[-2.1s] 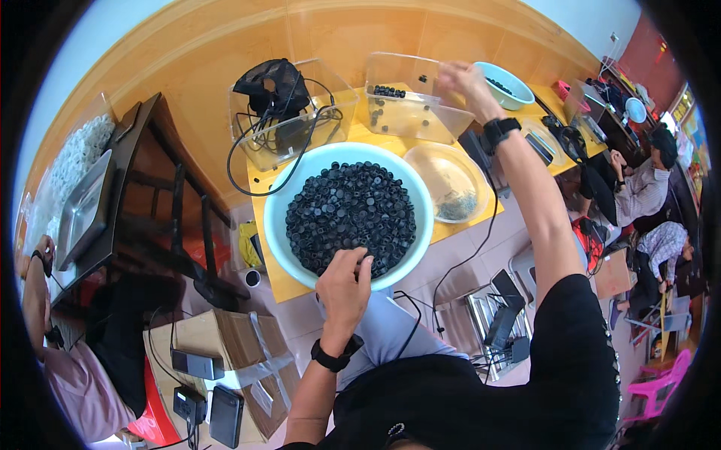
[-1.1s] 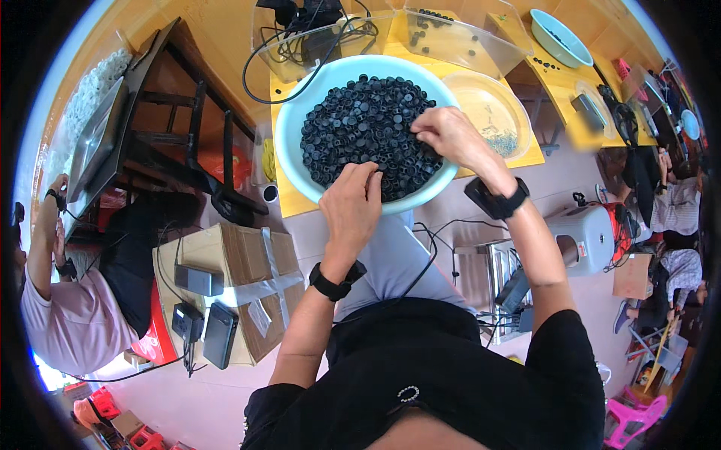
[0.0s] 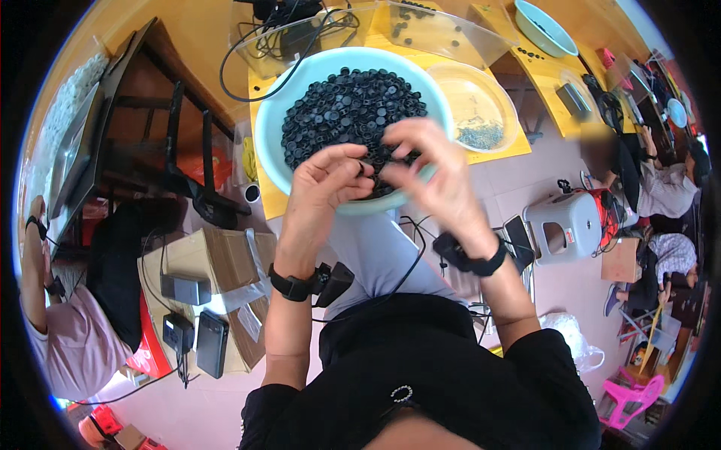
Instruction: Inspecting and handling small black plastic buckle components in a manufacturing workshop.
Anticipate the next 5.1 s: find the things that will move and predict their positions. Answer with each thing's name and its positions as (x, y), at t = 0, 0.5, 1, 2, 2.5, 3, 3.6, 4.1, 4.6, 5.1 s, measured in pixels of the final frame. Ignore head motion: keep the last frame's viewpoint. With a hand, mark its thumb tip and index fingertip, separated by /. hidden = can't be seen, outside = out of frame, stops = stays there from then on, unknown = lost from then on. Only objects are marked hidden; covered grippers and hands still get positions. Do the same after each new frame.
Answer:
black plastic buckle plunger: hidden hidden hidden (385, 130) (368, 136) (364, 141) (360, 147) (362, 148) (366, 144) (386, 160)
left hand: (352, 164)/(361, 153) (336, 147)/(340, 141) (331, 144)/(339, 140) (350, 140)/(365, 133) (367, 141)/(369, 136) (367, 147)/(369, 133) (350, 146)/(361, 141) (351, 142)/(360, 143) (353, 143)/(362, 140) (373, 163)/(383, 151)
right hand: (399, 163)/(397, 142) (386, 136)/(383, 132) (379, 136)/(374, 133) (390, 121)/(382, 114) (374, 132)/(367, 117) (391, 126)/(394, 107) (438, 110)/(438, 99) (452, 114)/(449, 114) (457, 103)/(458, 102) (425, 157)/(425, 141)

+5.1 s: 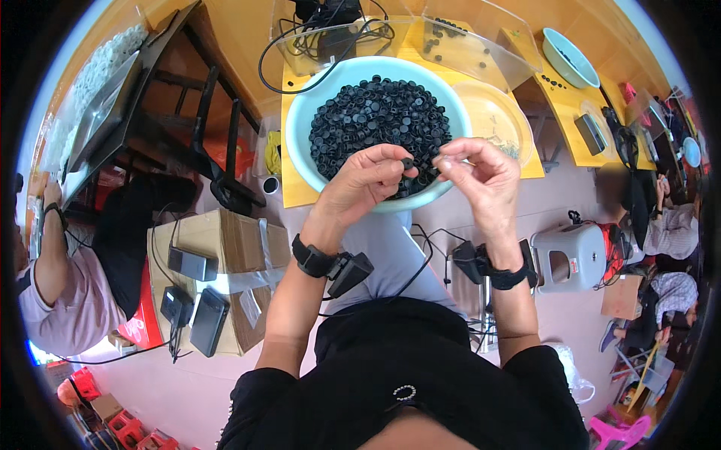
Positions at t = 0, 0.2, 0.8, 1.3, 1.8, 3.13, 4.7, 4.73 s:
black plastic buckle plunger: (407, 163) (409, 168) (414, 166) (416, 167) (414, 167) (441, 188) (422, 182) (422, 183)
small metal spring: (442, 159) (422, 161) (423, 163) (423, 164) hidden hidden hidden hidden
left hand: (395, 164)/(405, 155) (398, 171)/(405, 159) (405, 171)/(409, 159) (408, 173)/(410, 160) (407, 173)/(409, 159) (388, 167)/(406, 165) (399, 177)/(413, 165) (399, 177)/(413, 165)
right hand: (443, 164)/(445, 148) (428, 167)/(430, 154) (427, 169)/(431, 159) (428, 169)/(433, 161) (425, 175)/(425, 167) (439, 199)/(444, 175) (433, 192)/(432, 179) (433, 192)/(432, 179)

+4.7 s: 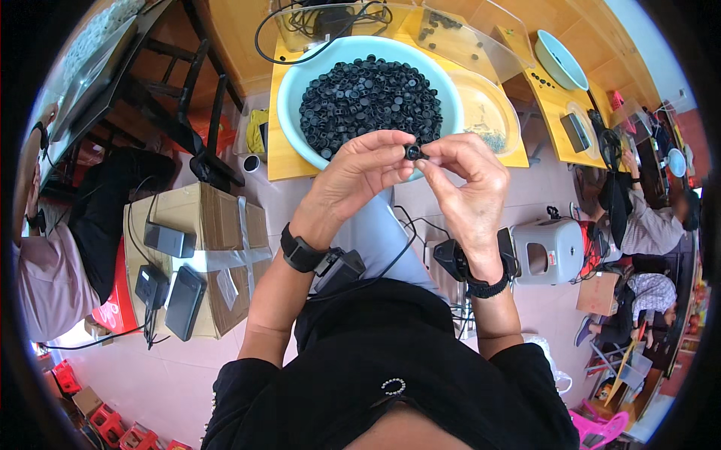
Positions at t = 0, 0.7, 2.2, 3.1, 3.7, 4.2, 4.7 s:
left hand: (395, 147)/(410, 137) (398, 147)/(409, 139) (402, 155)/(409, 139) (403, 151)/(412, 136) (411, 161)/(416, 136) stops
right hand: (429, 164)/(430, 149) (429, 164)/(428, 151) (427, 168)/(434, 158) (432, 164)/(446, 157) (432, 166)/(447, 161) (434, 164)/(444, 160) (435, 165)/(438, 161)

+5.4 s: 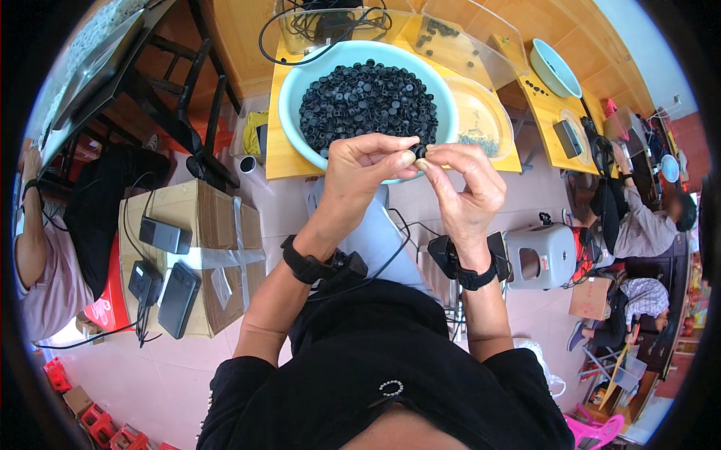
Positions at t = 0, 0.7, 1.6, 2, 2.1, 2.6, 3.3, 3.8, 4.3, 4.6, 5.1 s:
black plastic buckle housing: (418, 151) (411, 148) (416, 146) (431, 142) (428, 145) (415, 158) (408, 156) (413, 162) (407, 158) (404, 155) (401, 158)
left hand: (408, 156)/(414, 140) (401, 149)/(406, 139) (400, 144)/(412, 136) (413, 150)/(425, 135) (415, 150)/(423, 136) (404, 159)/(412, 146) (395, 157)/(408, 142) (403, 155)/(414, 149) (413, 162)/(415, 157) (420, 162)/(418, 149) (414, 165)/(417, 151)
right hand: (428, 163)/(434, 158) (417, 162)/(422, 148) (422, 157)/(430, 146) (431, 157)/(445, 138) (428, 161)/(441, 144) (424, 168)/(430, 155) (430, 165)/(429, 147) (440, 165)/(441, 144) (435, 166)/(433, 144) stops

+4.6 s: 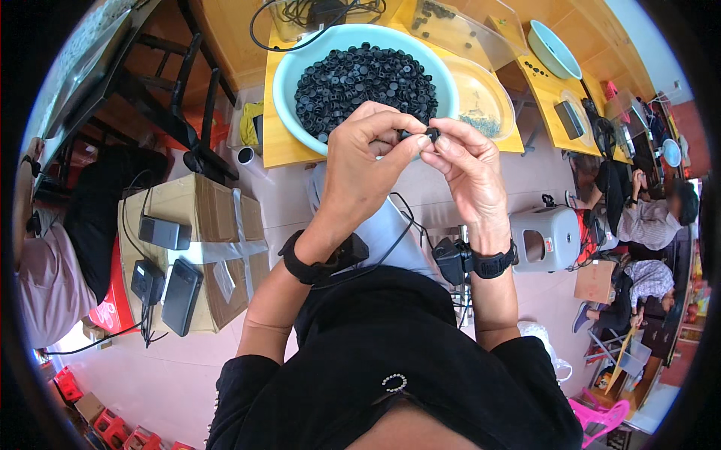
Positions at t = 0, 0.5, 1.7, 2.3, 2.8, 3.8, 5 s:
black plastic buckle housing: (404, 135) (401, 138) (420, 140) stops
left hand: (421, 141)/(419, 129) (415, 145)/(418, 130) (405, 134)/(423, 124) stops
right hand: (443, 140)/(437, 120) (442, 141)/(436, 122) (446, 151)/(444, 134) (441, 152)/(439, 136) (446, 147)/(445, 132) (438, 154)/(435, 141) (444, 142)/(438, 129)

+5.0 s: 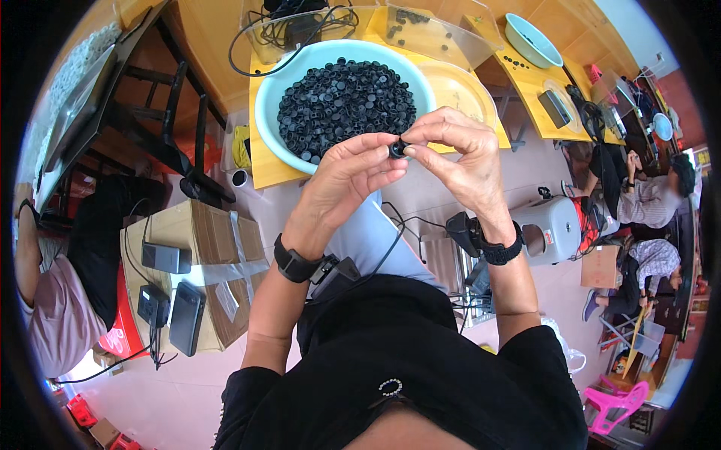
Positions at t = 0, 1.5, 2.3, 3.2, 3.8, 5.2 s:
black plastic buckle housing: (395, 150) (393, 154) (398, 158) (410, 158) stops
black plastic buckle plunger: (402, 144) hidden (397, 152) (416, 159) stops
left hand: (381, 149)/(394, 137) (379, 152)/(392, 139) (400, 171)/(398, 139) (411, 169)/(411, 143) (401, 159)/(407, 140) (398, 162)/(404, 146)
right hand: (417, 148)/(409, 136) (411, 158)/(407, 149) (409, 174)/(438, 147) (425, 172)/(427, 160) (423, 171)/(433, 159) (417, 171)/(424, 159)

